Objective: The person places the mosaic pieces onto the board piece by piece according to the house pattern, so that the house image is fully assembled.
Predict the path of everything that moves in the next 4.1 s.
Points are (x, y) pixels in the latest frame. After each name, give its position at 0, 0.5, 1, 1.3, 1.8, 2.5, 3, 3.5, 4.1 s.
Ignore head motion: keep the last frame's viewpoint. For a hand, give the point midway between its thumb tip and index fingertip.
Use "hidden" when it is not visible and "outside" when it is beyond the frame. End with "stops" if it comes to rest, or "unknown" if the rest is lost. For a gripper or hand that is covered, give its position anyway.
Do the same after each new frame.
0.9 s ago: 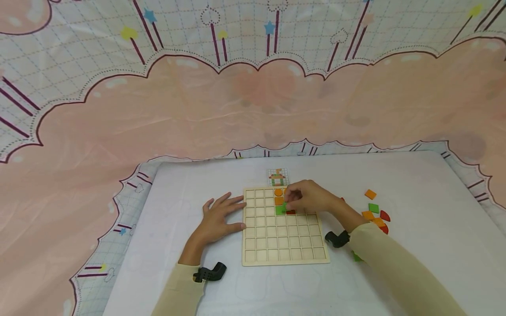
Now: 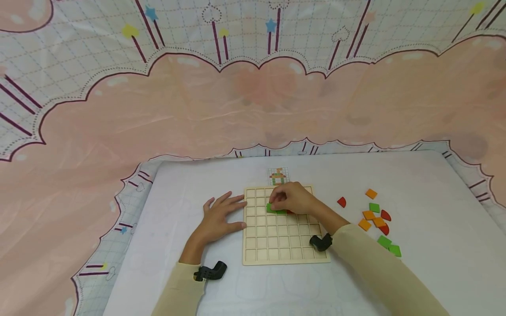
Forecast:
right hand: (265, 206) (265, 207) (265, 208) (265, 208) (265, 208) (270, 208) (285, 206) (311, 205) (348, 200)

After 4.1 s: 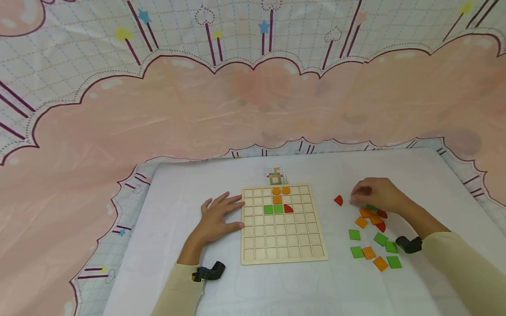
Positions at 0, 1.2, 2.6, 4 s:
red quarter-circle tile: (338, 200) (337, 198) (275, 201) (258, 212)
right hand: (345, 198) (327, 200) (269, 202) (253, 210)

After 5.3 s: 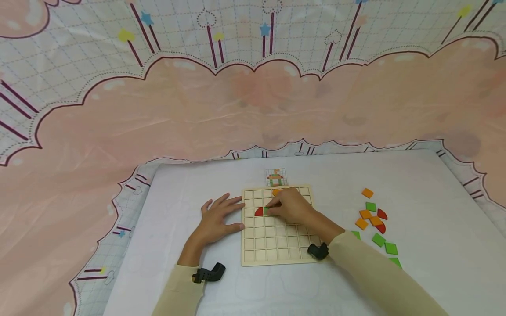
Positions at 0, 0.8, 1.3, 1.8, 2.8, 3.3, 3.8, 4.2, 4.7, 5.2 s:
red quarter-circle tile: (382, 214) (382, 214) (382, 214) (382, 214) (382, 214) (379, 213) (362, 204) (326, 209) (304, 215) (300, 218)
right hand: (260, 211) (305, 205) (341, 200) (363, 197) (375, 214) (372, 215) (356, 206) (320, 208) (298, 213) (293, 216)

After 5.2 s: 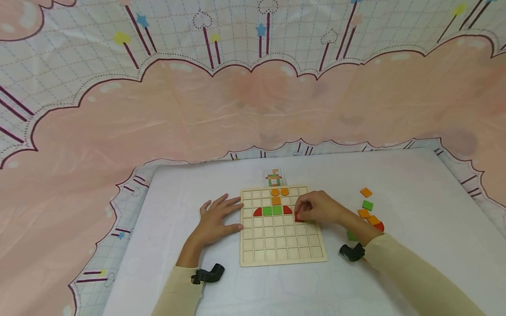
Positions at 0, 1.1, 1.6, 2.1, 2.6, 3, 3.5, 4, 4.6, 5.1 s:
orange square tile: (366, 192) (366, 192) (366, 192) (366, 192) (366, 192) (364, 193) (359, 192) (337, 192) (310, 205) (294, 217)
right hand: (291, 216) (293, 218) (300, 219) (334, 198) (358, 193) (358, 194) (353, 194) (332, 194) (304, 208) (288, 218)

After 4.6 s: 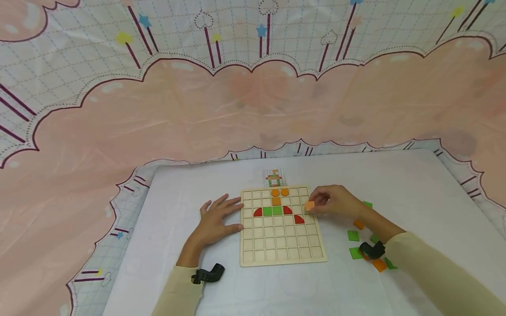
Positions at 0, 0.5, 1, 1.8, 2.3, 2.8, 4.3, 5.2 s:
orange square tile: (310, 205) (294, 217) (290, 219) stops
orange square tile: (363, 214) (363, 214) (363, 214) (363, 214) (363, 214) hidden (360, 213) (320, 209)
right hand: (305, 208) (289, 218) (284, 221) (283, 221) (285, 219) (307, 213) (354, 213) (314, 206)

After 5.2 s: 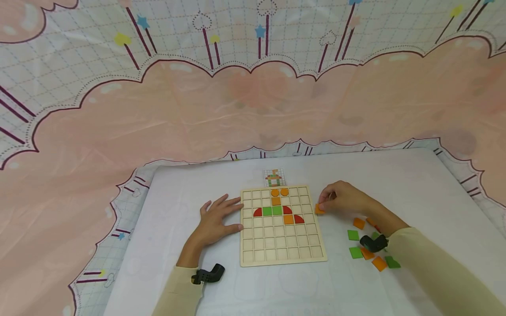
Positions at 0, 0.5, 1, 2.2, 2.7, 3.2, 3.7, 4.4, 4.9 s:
orange square tile: (319, 210) (297, 213) (283, 217) (279, 220) stops
right hand: (314, 207) (291, 211) (277, 212) (274, 217) (273, 217) (275, 218) (284, 219) (321, 216) (345, 218)

